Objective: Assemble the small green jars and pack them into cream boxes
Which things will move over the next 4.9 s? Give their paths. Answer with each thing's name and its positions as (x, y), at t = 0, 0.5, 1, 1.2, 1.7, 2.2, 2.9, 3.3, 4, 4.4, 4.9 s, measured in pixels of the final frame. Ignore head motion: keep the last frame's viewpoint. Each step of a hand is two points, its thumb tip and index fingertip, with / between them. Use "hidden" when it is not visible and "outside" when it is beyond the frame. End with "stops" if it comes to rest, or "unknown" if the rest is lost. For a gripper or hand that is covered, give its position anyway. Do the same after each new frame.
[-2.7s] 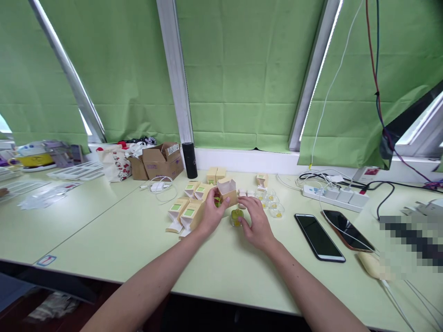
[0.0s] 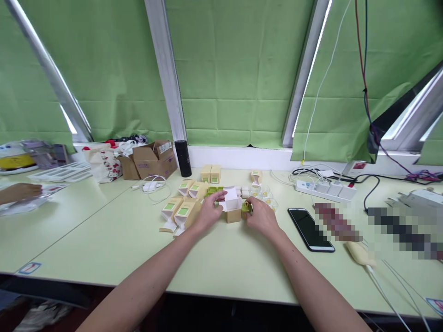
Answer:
small green jar: (246, 207) (246, 204) (252, 189) (245, 192) (240, 195) (239, 199) (236, 204) (233, 207) (233, 211) stops
right hand: (249, 214)/(247, 206) (249, 211)/(248, 202) (251, 194)/(255, 185) (247, 197)/(250, 187) (242, 202)/(242, 190) (242, 204)/(240, 194) (240, 212)/(237, 202) (238, 211)/(235, 207) (237, 207)/(233, 209) (237, 208)/(232, 211) (248, 203)/(241, 200)

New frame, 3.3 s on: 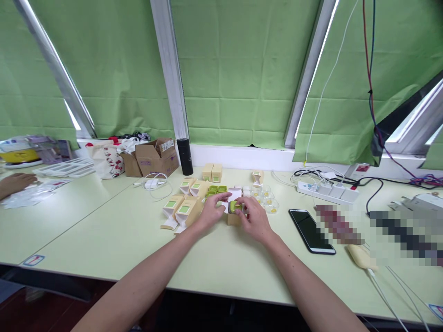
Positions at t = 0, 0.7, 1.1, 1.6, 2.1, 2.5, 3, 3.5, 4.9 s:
left hand: (223, 209)/(232, 195) (223, 210)/(232, 196) (223, 210)/(232, 196) (223, 206)/(232, 197) (229, 204)/(232, 195) (233, 205)/(231, 196) stops
right hand: (239, 210)/(236, 207) (238, 207)/(234, 209) (238, 207)/(233, 210) (250, 203)/(243, 200) (250, 202)/(248, 195) (249, 202)/(251, 193) (249, 204)/(250, 194) (247, 204)/(249, 193) (239, 207)/(243, 196)

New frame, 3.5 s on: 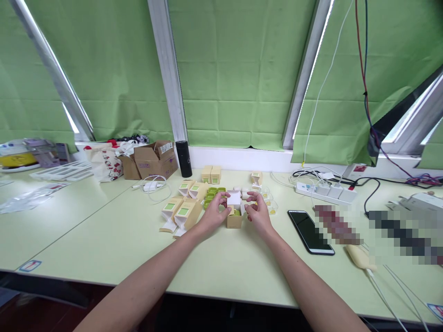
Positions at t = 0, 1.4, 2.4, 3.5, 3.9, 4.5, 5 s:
right hand: (246, 205)/(247, 195) (238, 209)/(242, 198) (243, 206)/(242, 199) (240, 215)/(240, 215) (241, 216)/(240, 216) (242, 215)/(240, 215) (242, 212)/(242, 212)

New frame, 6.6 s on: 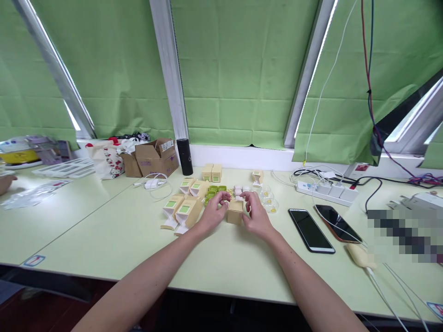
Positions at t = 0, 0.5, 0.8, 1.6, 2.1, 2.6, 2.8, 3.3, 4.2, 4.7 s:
cream cardboard box with green label: (235, 212) (235, 212) (235, 212) (235, 192) (228, 175) (226, 175) (227, 171) stops
left hand: (228, 203)/(230, 199) (222, 198)/(225, 198) (224, 200)/(226, 199) (232, 196)/(241, 184) (228, 177)/(233, 168) (228, 179)/(232, 173) (230, 187)/(232, 182) (234, 183)/(232, 174) (236, 175)/(234, 167) (221, 175)/(225, 174)
right hand: (244, 215)/(241, 198) (250, 210)/(248, 202) (249, 210)/(248, 206) (248, 215)/(246, 215) stops

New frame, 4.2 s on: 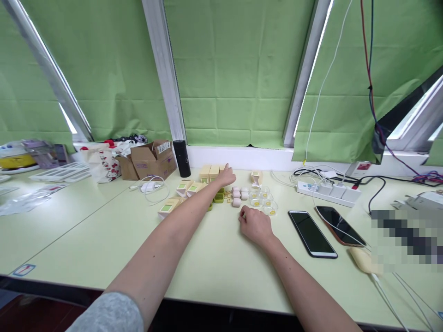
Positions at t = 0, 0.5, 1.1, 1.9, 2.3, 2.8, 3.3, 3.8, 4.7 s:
small green jar shell: (210, 207) (210, 207) (209, 207) (209, 206) (209, 206) (219, 212) (231, 215) (233, 209) (233, 206)
left hand: (234, 176)/(233, 169) (217, 177)/(222, 176) (211, 203)/(212, 207) (202, 209)/(204, 211) (201, 211)/(203, 212) (211, 217)/(214, 220) (223, 221)/(225, 223) (228, 214)/(230, 211) (227, 213)/(232, 200)
right hand: (244, 219)/(243, 218) (244, 219)/(243, 218) (244, 219)/(243, 218) (244, 220)/(243, 218) (244, 220)/(243, 218) (243, 220)/(241, 217) (236, 223)/(234, 209) (238, 216)/(236, 205) (238, 214)/(236, 201)

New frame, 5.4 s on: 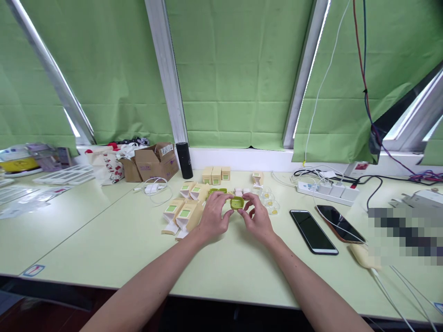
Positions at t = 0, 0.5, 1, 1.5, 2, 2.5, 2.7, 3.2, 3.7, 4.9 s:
small green jar shell: (237, 203) (237, 201) (236, 202) (236, 203) (238, 202) (238, 205) (238, 205) (224, 194) (222, 193) (226, 195)
left hand: (230, 209)/(233, 198) (232, 205)/(231, 197) (232, 203)/(232, 201) (228, 201)/(231, 203) (228, 205)/(233, 197) (227, 207)/(238, 197) (228, 210)/(242, 204) (226, 201)/(223, 189) (224, 200)/(218, 187) (227, 203)/(223, 190)
right hand: (240, 210)/(243, 197) (240, 210)/(242, 195) (242, 211)/(239, 196) (240, 212)/(238, 198) (239, 212)/(240, 199) (238, 212)/(239, 201) (237, 212)/(238, 201) (242, 212)/(239, 211) (236, 217)/(231, 212) (240, 214)/(229, 215)

